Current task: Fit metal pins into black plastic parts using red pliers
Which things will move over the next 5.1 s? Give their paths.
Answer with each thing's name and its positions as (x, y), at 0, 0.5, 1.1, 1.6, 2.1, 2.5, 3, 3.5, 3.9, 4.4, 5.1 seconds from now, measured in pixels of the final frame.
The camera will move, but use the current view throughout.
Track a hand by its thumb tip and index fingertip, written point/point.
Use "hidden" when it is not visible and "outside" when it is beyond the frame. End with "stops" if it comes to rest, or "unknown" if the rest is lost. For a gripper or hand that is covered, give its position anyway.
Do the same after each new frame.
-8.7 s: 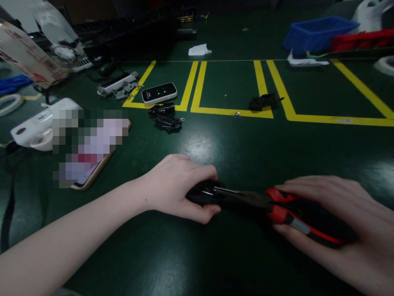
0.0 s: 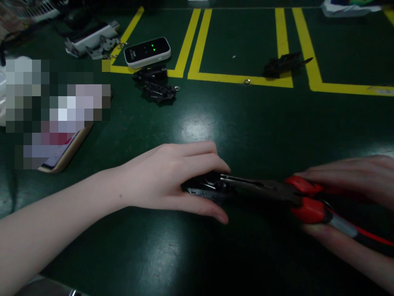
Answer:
red-handled needle-nose pliers: hidden (302, 196) (351, 167) (360, 152) outside outside outside outside outside outside (303, 143)
black plastic part with metal pins: (209, 186) (211, 186) (218, 175) (220, 177) (226, 177) (231, 170) (228, 175) (221, 176) (212, 190) (205, 181) (220, 179)
left hand: (222, 222)/(229, 179) (226, 220)/(234, 172) (216, 190)/(242, 161) (215, 190)/(245, 175) (220, 178)/(224, 176) (228, 175)/(231, 174) (229, 180)/(228, 173) (227, 182)/(220, 175) (239, 184)/(214, 160) (221, 224)/(229, 127) (236, 231)/(250, 138)

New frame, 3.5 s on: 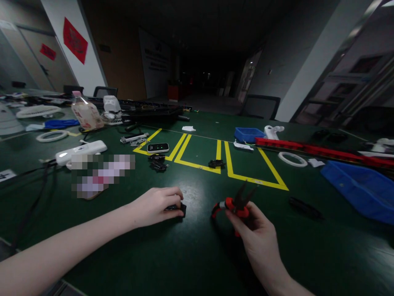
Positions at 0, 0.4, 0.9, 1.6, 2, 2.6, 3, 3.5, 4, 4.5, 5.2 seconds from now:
red-handled needle-nose pliers: (236, 208) (234, 209) (236, 211) (213, 197) (204, 188) (205, 188) (205, 189) (204, 190) stops
black plastic part with metal pins: (179, 210) (171, 211) (170, 211) (175, 207) (175, 205) (171, 207) (171, 204) (169, 204) (171, 208) (171, 207) (170, 203)
left hand: (180, 213)/(179, 210) (180, 206)/(175, 198) (173, 239)/(185, 185) (176, 227)/(192, 191) (181, 216)/(192, 205) (181, 197)/(185, 217) (178, 200)/(183, 207) (176, 202)/(181, 207) (178, 207)/(180, 211) (178, 207)/(180, 211) (174, 203)/(188, 193)
right hand: (227, 209)/(228, 202) (222, 208)/(221, 200) (218, 212)/(220, 199) (209, 194)/(206, 189) (199, 187)/(198, 183) (198, 186)/(198, 183) (198, 187)/(198, 184) (197, 187)/(197, 184) (196, 188)/(197, 186) stops

